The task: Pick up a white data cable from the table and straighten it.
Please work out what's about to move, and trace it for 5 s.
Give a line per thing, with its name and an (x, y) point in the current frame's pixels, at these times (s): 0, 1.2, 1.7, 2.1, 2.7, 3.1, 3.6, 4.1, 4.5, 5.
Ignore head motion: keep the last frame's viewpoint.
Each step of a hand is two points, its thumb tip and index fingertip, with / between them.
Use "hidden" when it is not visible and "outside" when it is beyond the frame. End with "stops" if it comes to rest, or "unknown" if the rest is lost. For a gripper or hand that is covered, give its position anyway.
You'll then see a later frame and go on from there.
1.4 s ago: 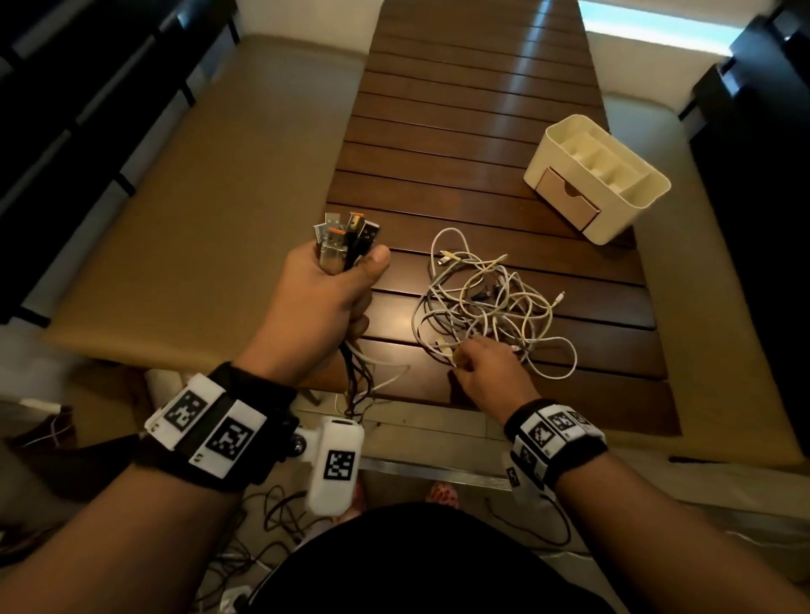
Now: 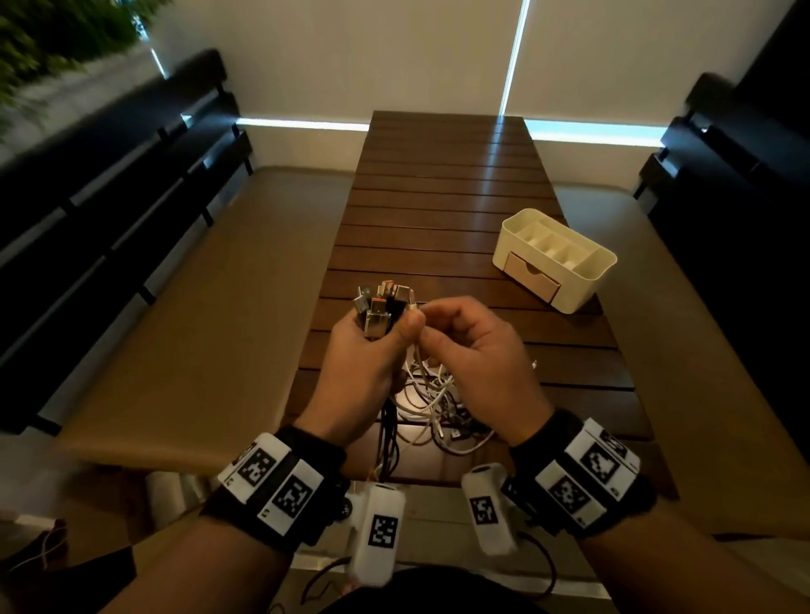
bundle of data cables: (382, 319) (355, 279) (337, 293) (390, 313) (330, 290) (347, 290) (322, 357) (363, 321) (374, 325) (326, 341)
white data cable: (415, 348) (392, 334) (415, 353) (438, 302) (383, 318) (402, 300) (419, 328) (402, 344) (410, 327) (410, 314)
left hand: (416, 311)/(413, 326) (382, 260)/(396, 296) (382, 285)/(360, 310) (432, 313)/(430, 332) (370, 290)/(370, 302) (389, 293)/(388, 315) (354, 369)/(352, 380) (395, 324)/(388, 350) (403, 331)/(398, 353) (355, 348)/(352, 371)
right hand: (421, 330)/(415, 315) (398, 344)/(395, 345) (451, 341)/(443, 347) (436, 307)/(428, 302) (477, 377)/(469, 329) (411, 305)/(402, 315) (460, 286)/(457, 292) (407, 334)/(403, 331) (413, 324)/(412, 322) (474, 286)/(463, 296)

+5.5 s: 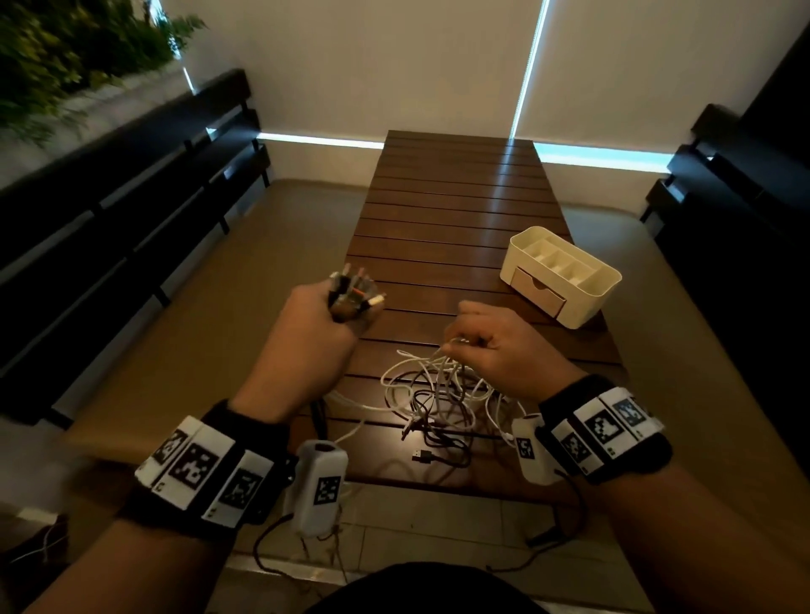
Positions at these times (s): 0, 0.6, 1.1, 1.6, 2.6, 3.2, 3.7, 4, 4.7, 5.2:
bundle of data cables: (349, 301) (347, 296) (352, 305) (294, 322) (296, 270) (315, 331) (384, 302) (322, 279) (282, 360) (254, 350)
white data cable: (380, 405) (426, 309) (407, 303) (383, 305) (400, 284) (396, 341) (425, 302) (389, 273) (299, 449) (273, 496)
left hand: (379, 299)/(380, 301) (389, 293)/(383, 307) (387, 306)/(380, 328) (327, 323)/(328, 341) (341, 258)/(344, 274) (339, 331)/(339, 340) (411, 307)/(409, 317) (355, 277)/(356, 274) (315, 367)/(312, 382) (283, 354)/(289, 370)
right hand: (442, 344)/(444, 349) (448, 336)/(459, 353) (433, 295)/(422, 289) (461, 292)/(450, 308) (464, 320)/(466, 332) (455, 289)/(452, 300) (430, 307)/(425, 314) (467, 323)/(468, 331) (367, 421)/(376, 433) (299, 460)/(308, 397)

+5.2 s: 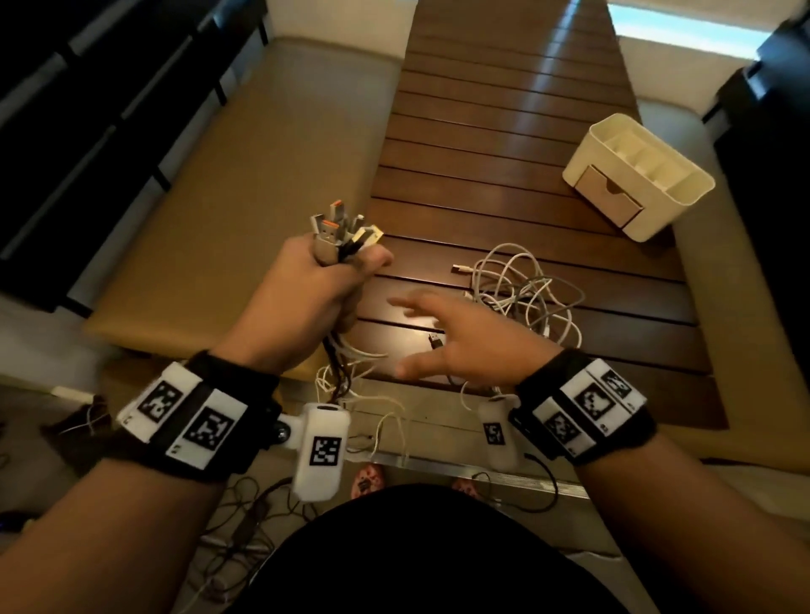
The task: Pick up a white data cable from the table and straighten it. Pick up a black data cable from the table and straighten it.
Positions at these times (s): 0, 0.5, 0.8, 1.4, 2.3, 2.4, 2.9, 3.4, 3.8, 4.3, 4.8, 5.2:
bundle of data cables: (339, 243) (343, 249) (325, 264) (341, 275) (399, 272) (412, 268) (468, 233) (506, 229) (491, 219) (479, 227) (454, 212) (448, 195)
white data cable: (373, 405) (360, 409) (358, 407) (352, 404) (452, 406) (466, 409) hidden hidden hidden hidden hidden hidden
black data cable: (437, 342) (437, 342) (437, 342) (468, 338) (491, 320) (505, 294) (588, 236) (585, 274) (582, 277) (580, 274) (555, 237) (503, 241)
tangle of white cables: (521, 291) (521, 291) (521, 291) (521, 291) (521, 291) (521, 291) (521, 291) (521, 291) (521, 291) (530, 300) (551, 263) (608, 253)
left hand: (381, 250)/(374, 270) (374, 258)/(383, 294) (360, 261)/(358, 292) (382, 282)/(361, 314) (433, 273)/(425, 308) (445, 267)/(440, 299) (502, 228)/(504, 250) (556, 231)/(544, 251) (534, 219)/(516, 250) (526, 233)/(492, 267) (501, 210)/(473, 243) (481, 190)/(483, 211)
right hand: (393, 369)/(387, 301) (337, 354)/(340, 366) (381, 386)/(382, 342) (486, 334)/(490, 322) (471, 326)/(467, 321) (489, 296)/(478, 289) (550, 250)/(556, 228) (540, 247)/(539, 233) (548, 276)/(539, 258) (502, 326)/(505, 293) (534, 280)/(538, 240) (473, 266)/(471, 274)

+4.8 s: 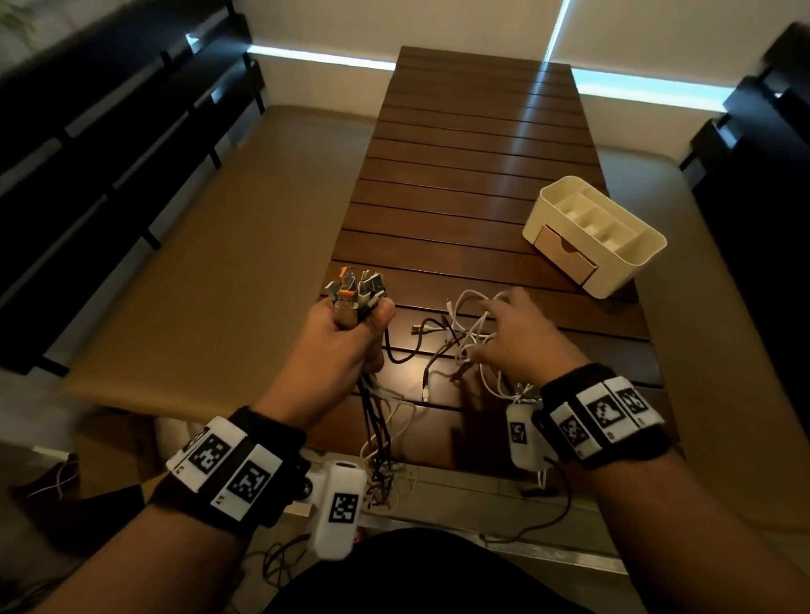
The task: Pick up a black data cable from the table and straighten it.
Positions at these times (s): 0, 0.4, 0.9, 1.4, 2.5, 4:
bundle of data cables: (353, 300) (343, 285) (266, 254) (281, 257) (336, 292) (315, 342)
black data cable: (415, 342) (375, 342) (378, 315) (391, 366) (436, 425) (427, 483)
tangle of white cables: (481, 335) (504, 341) (486, 345) (520, 389) stops
left hand: (393, 300)/(380, 327) (374, 281)/(382, 299) (313, 243)/(297, 278) (332, 241)/(328, 283) (383, 281)/(356, 321) (364, 325)/(351, 376)
right hand: (468, 351)/(476, 308) (387, 347)/(390, 353) (458, 329)/(453, 346) (402, 347)/(403, 375) (450, 438)/(445, 324) (513, 386)/(515, 389)

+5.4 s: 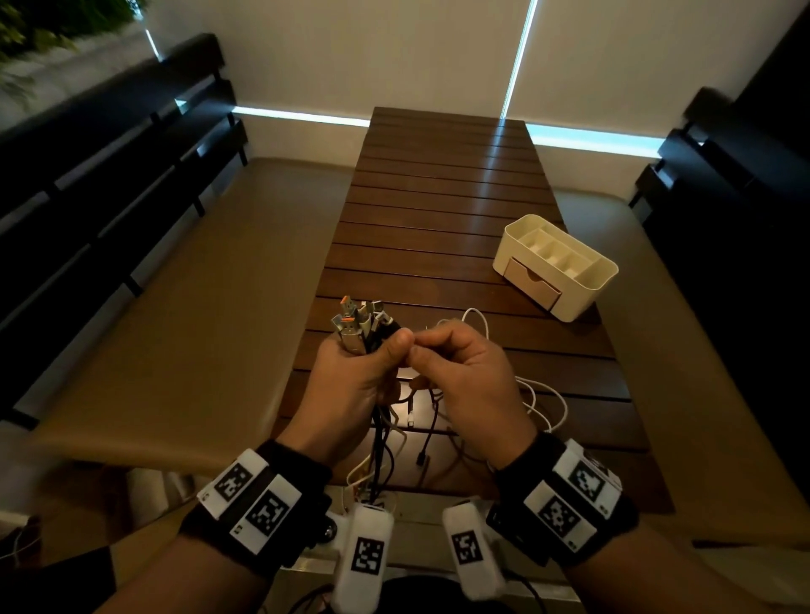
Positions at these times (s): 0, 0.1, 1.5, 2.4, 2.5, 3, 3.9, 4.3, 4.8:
bundle of data cables: (362, 330) (359, 330) (291, 299) (326, 323) (315, 317) (396, 308) (390, 320) (337, 308) (378, 315)
black data cable: hidden hidden (395, 346) (376, 388) (371, 386) hidden hidden hidden hidden
dark gray-black data cable: (411, 367) (408, 367) (398, 379) (418, 332) (408, 333) (433, 315) (426, 326) (426, 312) (427, 320)
left hand: (405, 331)/(405, 356) (402, 331)/(399, 358) (330, 284)/(332, 316) (366, 330)/(359, 345) (362, 325)/(359, 332) (434, 317)/(429, 326) (418, 323)/(415, 330) (377, 307)/(378, 327) (408, 320)/(407, 323)
right hand: (410, 348)/(411, 346) (405, 353)/(405, 350) (424, 396)/(421, 406) (473, 343)/(462, 342) (474, 335)/(465, 331) (438, 311)/(429, 303) (425, 326)/(421, 323) (467, 314)/(463, 321) (443, 324)/(439, 322)

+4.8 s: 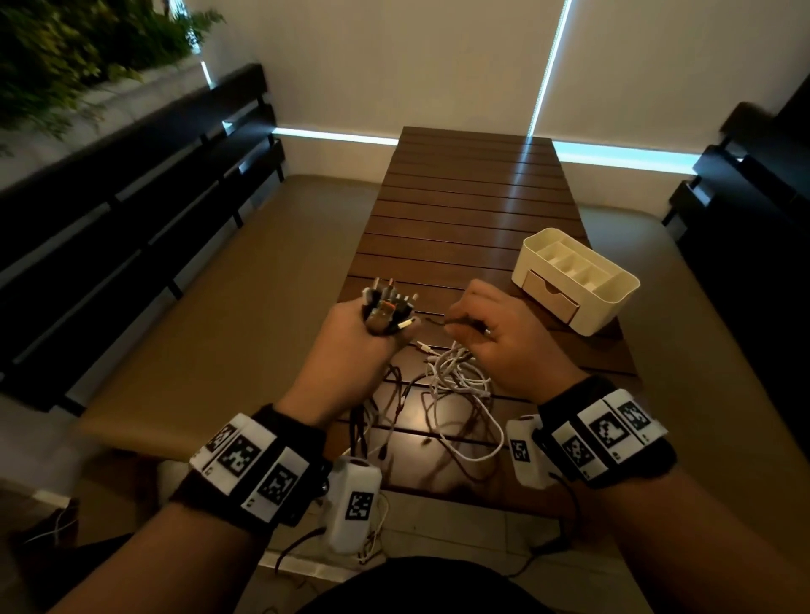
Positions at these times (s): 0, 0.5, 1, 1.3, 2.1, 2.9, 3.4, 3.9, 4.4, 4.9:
bundle of data cables: (386, 313) (323, 265) (383, 296) (290, 274) (372, 310) (338, 307) (367, 315) (392, 312) (343, 348) (374, 334)
dark gray-black data cable: (433, 320) (409, 310) (420, 296) (394, 306) (419, 332) (430, 312) (434, 328) (427, 314) (416, 279) (408, 338)
left hand: (414, 319)/(413, 322) (369, 270)/(368, 286) (419, 310)/(418, 314) (335, 287)/(324, 303) (401, 320)/(397, 320) (369, 310)/(367, 311) (396, 321)/(399, 310) (430, 321)/(422, 331) (365, 366)/(359, 371) (406, 347)/(397, 358)
right hand: (449, 326)/(445, 324) (486, 375)/(484, 371) (418, 298)/(411, 289) (448, 338)/(441, 350) (437, 329)/(431, 324) (486, 337)/(495, 343) (447, 319)/(444, 326) (435, 305)/(428, 308) (478, 294)/(469, 297) (418, 335)/(408, 338)

